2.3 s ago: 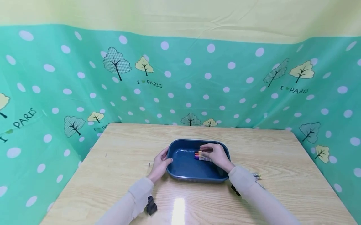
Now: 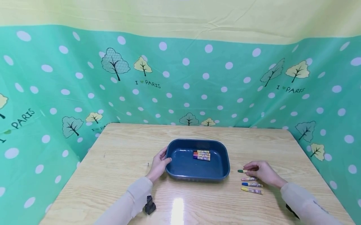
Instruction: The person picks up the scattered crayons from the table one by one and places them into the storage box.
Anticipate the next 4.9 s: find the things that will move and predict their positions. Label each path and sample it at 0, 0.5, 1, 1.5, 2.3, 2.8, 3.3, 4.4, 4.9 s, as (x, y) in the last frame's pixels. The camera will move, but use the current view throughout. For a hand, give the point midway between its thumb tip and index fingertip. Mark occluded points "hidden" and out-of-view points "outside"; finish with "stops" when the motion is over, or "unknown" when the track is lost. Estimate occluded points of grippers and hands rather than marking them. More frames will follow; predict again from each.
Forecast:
green crayon: (245, 171) (244, 164) (230, 150) (213, 150) (202, 154) (199, 157) (199, 169) stops
right hand: (244, 172) (243, 165) (230, 151) (213, 151) (200, 155) (197, 159) (198, 158) (197, 153) (210, 150)

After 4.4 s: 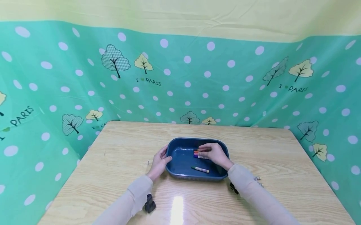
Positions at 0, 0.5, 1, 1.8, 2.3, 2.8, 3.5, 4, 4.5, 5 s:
pale pink crayon: (251, 179) (251, 179) (251, 179) (251, 179) (249, 177) (248, 169) (229, 153) (211, 152) (204, 154) (201, 154)
right hand: (197, 152) (211, 150) (241, 152) (248, 173) (247, 178) (248, 170) (229, 153) (213, 153) (202, 155) (199, 155)

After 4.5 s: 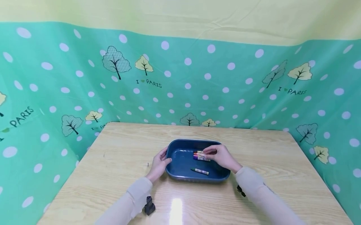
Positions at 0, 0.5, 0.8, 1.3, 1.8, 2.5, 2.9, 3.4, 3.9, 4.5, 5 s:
pale pink crayon: (204, 155) (201, 155) (201, 158) (202, 167) stops
blue crayon: (251, 186) (251, 186) (251, 186) (251, 186) (251, 186) (251, 186) (251, 186) (251, 186) (251, 186) (251, 183) (245, 170)
right hand: (202, 156) (199, 157) (199, 159) (199, 158) (198, 156) (212, 149) (230, 152) (245, 173) (248, 183) (248, 183) (244, 170)

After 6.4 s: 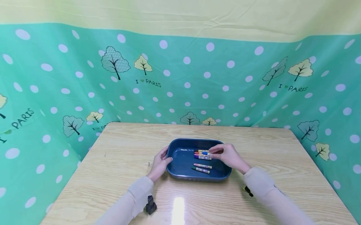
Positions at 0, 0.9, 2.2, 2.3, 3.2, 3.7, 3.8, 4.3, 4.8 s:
blue crayon: (209, 154) (201, 158) (203, 163) stops
right hand: (208, 155) (199, 158) (206, 151) (209, 151) (240, 162) (247, 175) (249, 178) (249, 187) (250, 188)

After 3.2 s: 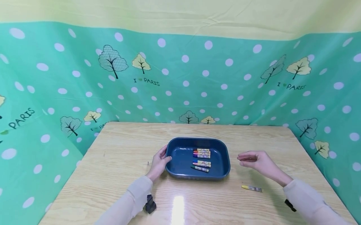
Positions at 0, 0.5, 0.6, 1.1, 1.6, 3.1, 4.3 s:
yellow crayon: (252, 188) (252, 188) (252, 188) (252, 188) (250, 185) (223, 155) (201, 155)
right hand: (238, 160) (246, 173) (247, 177) (248, 185) (248, 186) (223, 155) (200, 156)

